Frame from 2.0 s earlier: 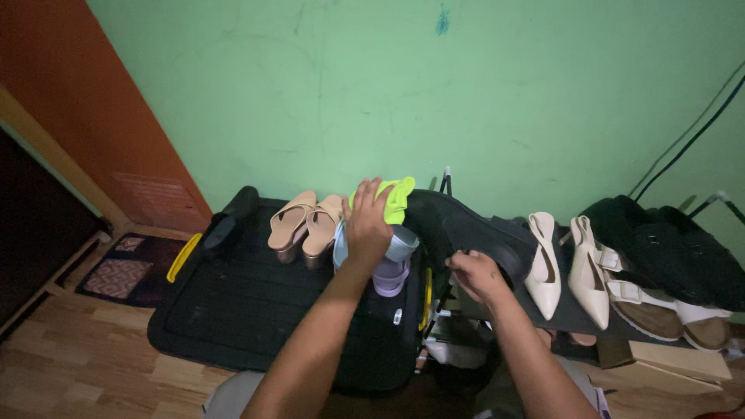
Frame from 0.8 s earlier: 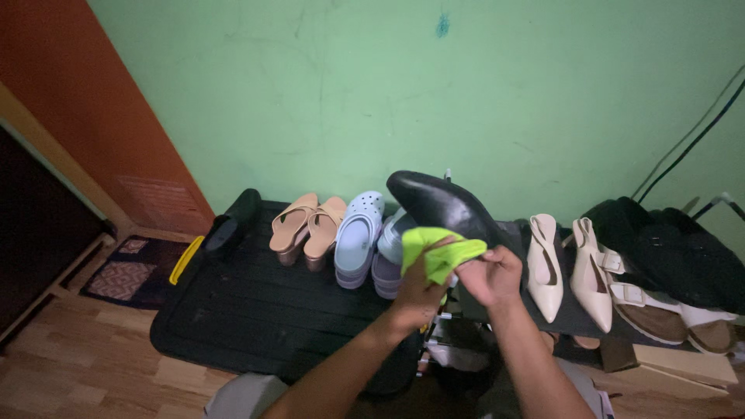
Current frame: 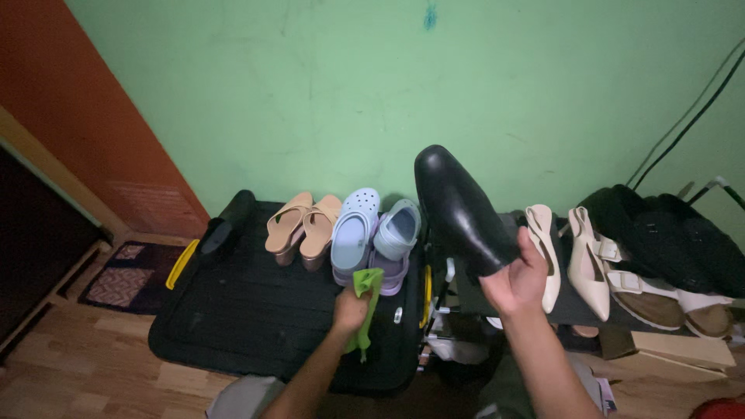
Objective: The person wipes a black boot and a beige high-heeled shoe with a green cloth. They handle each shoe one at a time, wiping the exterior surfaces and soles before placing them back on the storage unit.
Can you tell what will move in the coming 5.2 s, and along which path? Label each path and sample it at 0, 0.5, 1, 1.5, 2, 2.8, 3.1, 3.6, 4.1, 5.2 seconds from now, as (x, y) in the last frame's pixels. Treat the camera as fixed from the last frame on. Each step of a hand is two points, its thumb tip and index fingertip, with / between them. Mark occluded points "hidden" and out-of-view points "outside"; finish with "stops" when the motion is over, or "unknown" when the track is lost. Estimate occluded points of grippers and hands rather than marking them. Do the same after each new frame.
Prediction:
black leather shoe: (463, 213) (480, 237) (504, 280) (541, 284) (424, 243) (247, 209) (204, 206) (300, 183) (347, 204) (411, 192)
green cloth: (365, 303) (353, 328) (342, 321) stops
left hand: (370, 289)/(365, 284) (372, 294)/(348, 271) (463, 316)/(457, 218) (459, 320)/(456, 222) (394, 272)/(407, 222) (331, 274)/(322, 246) (312, 277)/(289, 256) (318, 263)/(304, 245) (323, 260)/(314, 251) (371, 233)/(360, 230)
right hand: (524, 228)/(493, 217) (533, 243)/(497, 234) (535, 253)/(489, 251) (516, 265)/(480, 273) (498, 272)/(478, 288) (363, 266)/(358, 245) (330, 263)/(330, 241) (329, 250)/(329, 237) (339, 255)/(342, 256) (387, 234)/(378, 240)

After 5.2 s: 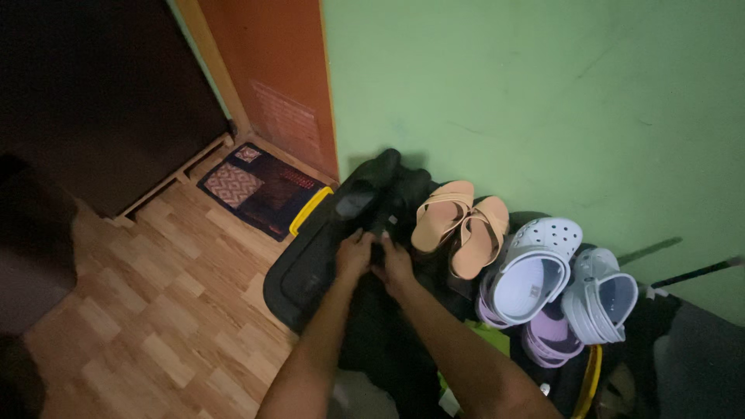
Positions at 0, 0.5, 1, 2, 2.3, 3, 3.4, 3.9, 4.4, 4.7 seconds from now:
black leather shoe: (398, 205) (407, 201) (279, 228) stops
beige slingback high heel: (549, 273) (549, 273) (549, 273) (549, 273) (549, 273) (588, 263) (581, 261) (583, 263) (561, 258) (562, 259)
left hand: (369, 234)/(359, 229) (375, 228)/(366, 233) (380, 246)/(385, 250) (461, 261)/(460, 243) (516, 287)/(514, 269) (517, 328)/(512, 305) (525, 340)/(515, 305) (516, 339)/(517, 307) stops
right hand: (386, 235)/(378, 240) (393, 238)/(386, 240) (389, 264)/(377, 263) (467, 279)/(459, 258) (522, 285)/(511, 279) (557, 292)/(601, 280) (551, 296)/(602, 280) (558, 297)/(607, 279) (557, 303)/(557, 273) (539, 294)/(569, 271)

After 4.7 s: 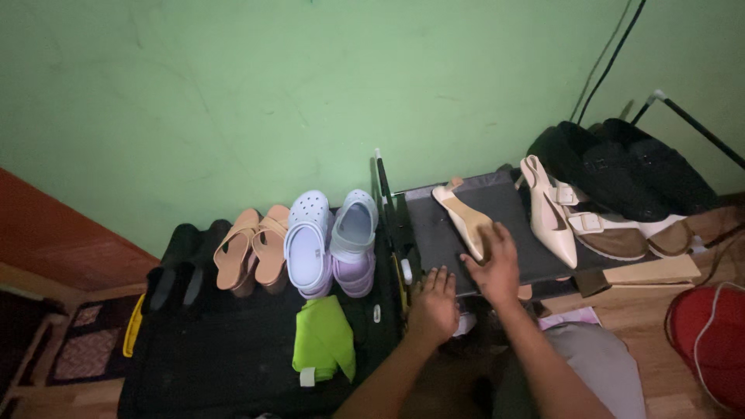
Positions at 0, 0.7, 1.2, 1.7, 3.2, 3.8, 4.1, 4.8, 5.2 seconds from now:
green cloth: (324, 339) (324, 339) (324, 339) (317, 347) (337, 330) (323, 328) (306, 327) (297, 351) (300, 351)
beige slingback high heel: (464, 219) (465, 222) (467, 206) (421, 242) (359, 280) (364, 279) (360, 281) stops
left hand: (452, 305)/(448, 274) (453, 306)/(451, 276) (376, 349)/(381, 338) (298, 348)/(281, 348) (341, 326)/(340, 321) (306, 317)/(296, 315) (299, 311)/(285, 302) (327, 373)/(311, 359) (327, 373)/(318, 362)
right hand: (464, 256)/(484, 226) (465, 253)/(494, 221) (491, 231)/(484, 227) (466, 260)/(450, 224) (421, 275)/(414, 255) stops

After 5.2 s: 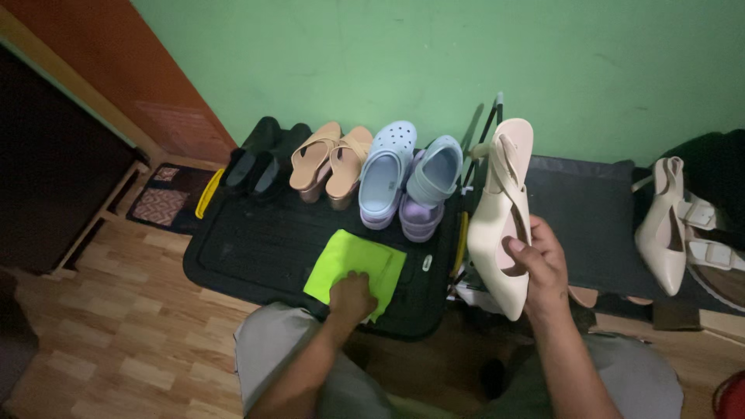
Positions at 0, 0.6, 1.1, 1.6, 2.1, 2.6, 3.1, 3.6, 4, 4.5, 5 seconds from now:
green cloth: (356, 271) (359, 268) (358, 269) (352, 273) (359, 263) (355, 266) (356, 257) (415, 250) (415, 261) (408, 256) (425, 261)
beige slingback high heel: (501, 219) (501, 219) (501, 220) (499, 221) (500, 219) (502, 221) (502, 222) (473, 236) (447, 250) (442, 248) (453, 244)
left hand: (371, 299)/(364, 286) (377, 279)/(373, 282) (389, 289)/(377, 293) (324, 265)/(313, 260) (354, 286)/(355, 281) (378, 281)/(363, 257) (351, 265)/(349, 253) (408, 245)/(416, 244) (438, 281)/(438, 245) (452, 289)/(443, 245) (460, 294)/(430, 243)
right hand: (515, 242)/(511, 220) (516, 243)/(513, 219) (515, 241)/(511, 219) (512, 242)/(508, 221) (514, 242)/(510, 221) (516, 242)/(511, 216) (528, 237)/(511, 220) (503, 241)/(488, 236) (471, 251)/(468, 240) (467, 254)/(477, 256) (477, 256)/(464, 249)

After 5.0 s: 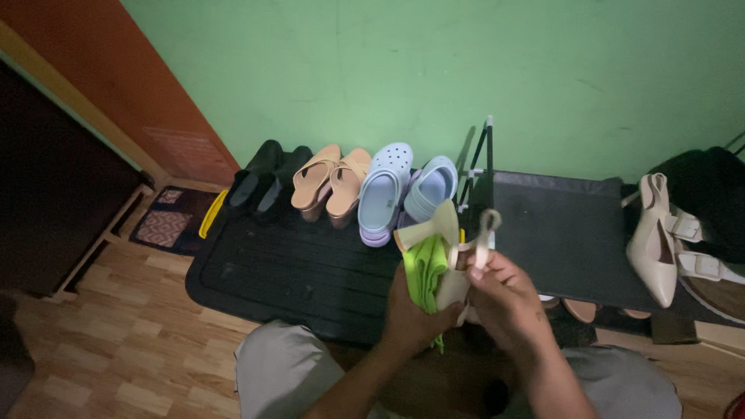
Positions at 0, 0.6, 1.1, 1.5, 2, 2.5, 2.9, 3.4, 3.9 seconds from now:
green cloth: (425, 274) (422, 272) (429, 275) (435, 272) (386, 230) (373, 214) (386, 184) (421, 149) (453, 179)
beige slingback high heel: (452, 258) (451, 252) (460, 264) (472, 239) (459, 193) (466, 196) (468, 189) (480, 178) (483, 184)
left hand: (459, 306)/(429, 257) (437, 287)/(409, 253) (442, 294)/(420, 257) (426, 279)/(420, 253) (392, 246)/(393, 232) (381, 220)/(386, 217) (399, 203)/(379, 179) (422, 172)/(402, 137) (465, 206)/(460, 165)
right hand: (474, 269)/(462, 263) (519, 249)/(496, 253) (456, 274)/(470, 260) (506, 232)/(501, 219) (544, 172)/(534, 175) (522, 185)/(523, 185) (525, 180)/(529, 184) (536, 181)/(536, 184) (534, 179)/(532, 185)

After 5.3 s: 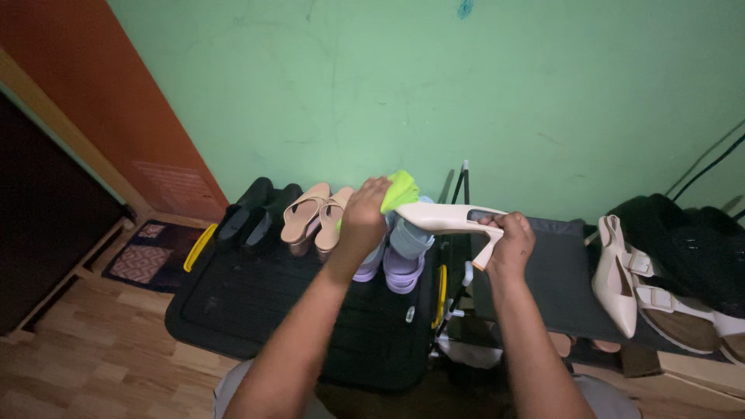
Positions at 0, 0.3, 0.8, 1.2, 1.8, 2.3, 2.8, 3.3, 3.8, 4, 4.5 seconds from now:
green cloth: (396, 192) (389, 186) (394, 191) (408, 203) (411, 202) (410, 195) (433, 211) (440, 219) (420, 206) (404, 201) (406, 202)
beige slingback high heel: (448, 219) (443, 217) (447, 219) (451, 221) (449, 221) (449, 221) (465, 224) (478, 227) (452, 223) stops
left hand: (379, 207)/(388, 182) (372, 200)/(377, 177) (387, 214)/(383, 182) (396, 223)/(403, 195) (402, 216)/(399, 195) (407, 214)/(402, 191) (439, 240)/(440, 204) (446, 246)/(447, 212) (408, 231)/(413, 200) (393, 219)/(391, 192) (402, 223)/(397, 194)

